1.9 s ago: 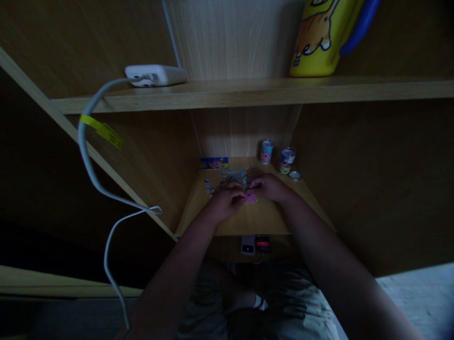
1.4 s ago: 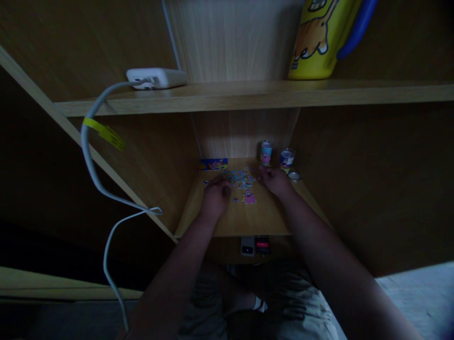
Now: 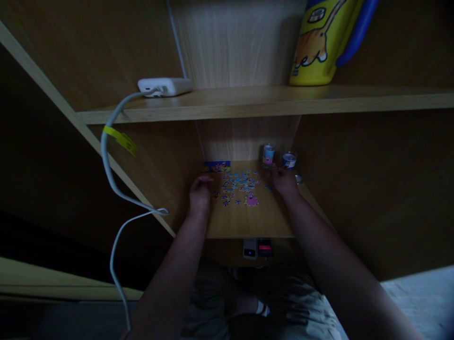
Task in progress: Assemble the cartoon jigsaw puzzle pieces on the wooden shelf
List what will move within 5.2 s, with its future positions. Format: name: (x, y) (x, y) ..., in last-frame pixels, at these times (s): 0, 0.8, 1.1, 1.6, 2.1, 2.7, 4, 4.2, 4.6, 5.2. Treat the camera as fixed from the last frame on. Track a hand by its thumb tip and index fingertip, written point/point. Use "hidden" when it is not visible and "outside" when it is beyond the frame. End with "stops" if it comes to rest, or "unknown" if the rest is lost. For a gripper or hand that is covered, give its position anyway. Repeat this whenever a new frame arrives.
small pale jigsaw piece: (227, 200) (233, 195) (235, 193) (240, 186) (247, 183) (256, 207) stops
left hand: (208, 181)/(209, 180) (237, 198)/(234, 196) (239, 194)/(237, 194) (242, 189)/(238, 188) (243, 194)/(245, 193) (245, 200)/(254, 201) (247, 203)/(256, 208) stops
right hand: (271, 161)/(268, 177) (268, 163)/(268, 176) (259, 169)/(259, 179) (246, 191)/(246, 190) (247, 183)/(250, 188) (255, 206)/(259, 211) (261, 206)/(262, 209) (265, 210)/(262, 210) (260, 214)/(254, 212) (262, 213)/(254, 212)

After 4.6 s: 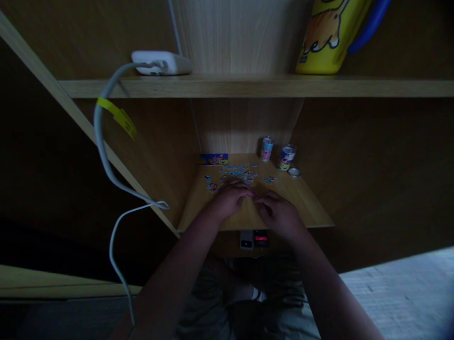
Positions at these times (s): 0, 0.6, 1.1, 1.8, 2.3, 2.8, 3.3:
left hand: (244, 195)/(256, 200) (245, 195)/(255, 199) (244, 195)/(256, 199) (228, 179)/(234, 177) (219, 209)/(221, 209) stops
right hand: (260, 206)/(254, 204) (261, 205)/(254, 204) (262, 206)/(255, 201) (278, 195)/(273, 197) (272, 197)/(270, 201) (273, 193)/(272, 195) (285, 180)/(284, 182)

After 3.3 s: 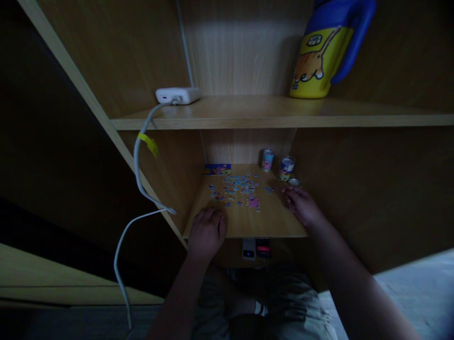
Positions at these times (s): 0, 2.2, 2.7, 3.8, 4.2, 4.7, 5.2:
small multicolored jigsaw piece: hidden hidden hidden (257, 183) (252, 196) (252, 196) (250, 209)

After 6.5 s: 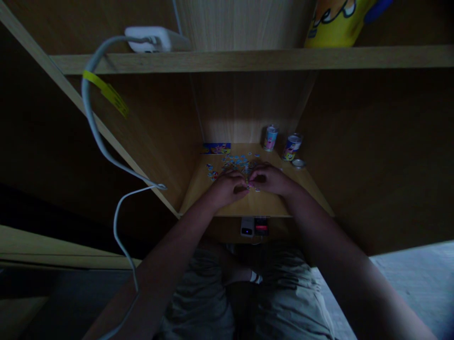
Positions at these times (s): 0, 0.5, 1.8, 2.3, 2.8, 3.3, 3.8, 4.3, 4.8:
left hand: (248, 191)/(246, 190) (248, 193)/(246, 191) (248, 191)/(247, 188) (248, 191)/(250, 189) (248, 191)/(250, 189) (249, 191)/(251, 190) (205, 171)/(211, 166) (219, 168)/(226, 167) (226, 163)/(229, 164)
right hand: (248, 183)/(250, 184) (249, 183)/(250, 184) (248, 184)/(250, 184) (249, 183)/(250, 184) (249, 183)/(250, 184) (249, 183)/(249, 184) (267, 163)/(264, 163) (270, 164)/(270, 165) (268, 163)/(267, 165)

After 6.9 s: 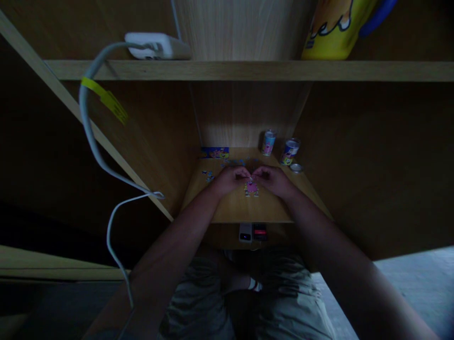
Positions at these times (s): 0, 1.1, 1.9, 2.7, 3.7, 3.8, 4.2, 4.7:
pink cartoon puzzle section: (252, 187) (253, 186) (249, 179) stops
small pale jigsaw piece: (256, 194) (256, 193) (252, 184) hidden hidden hidden (252, 183) (252, 184)
small multicolored jigsaw piece: (247, 194) (247, 192) (244, 183) hidden hidden hidden (245, 183) (245, 184)
left hand: (252, 180)/(249, 180) (254, 188)/(253, 188) (246, 179)/(249, 180) stops
right hand: (252, 177)/(253, 178) (264, 165)/(263, 166) (254, 176)/(253, 177) (251, 181)/(249, 182) (248, 183)/(249, 186) (248, 182)/(248, 185) (257, 173)/(254, 176) (256, 181)/(252, 181)

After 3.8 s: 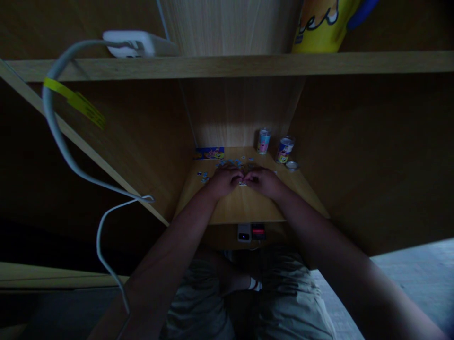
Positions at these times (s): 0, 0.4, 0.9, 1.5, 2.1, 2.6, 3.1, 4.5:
left hand: (240, 179)/(244, 181) (237, 179)/(245, 184) (239, 181)/(246, 186) (239, 181)/(246, 185) (228, 174)/(240, 171) (218, 166)/(221, 165) (226, 174)/(238, 174) (233, 180)/(244, 183)
right hand: (244, 182)/(244, 185) (253, 173)/(250, 176) (252, 180)/(248, 180) (252, 178)/(250, 178) (265, 165)/(262, 164) (271, 163)/(268, 163) (267, 162)/(265, 163) (253, 172)/(249, 171)

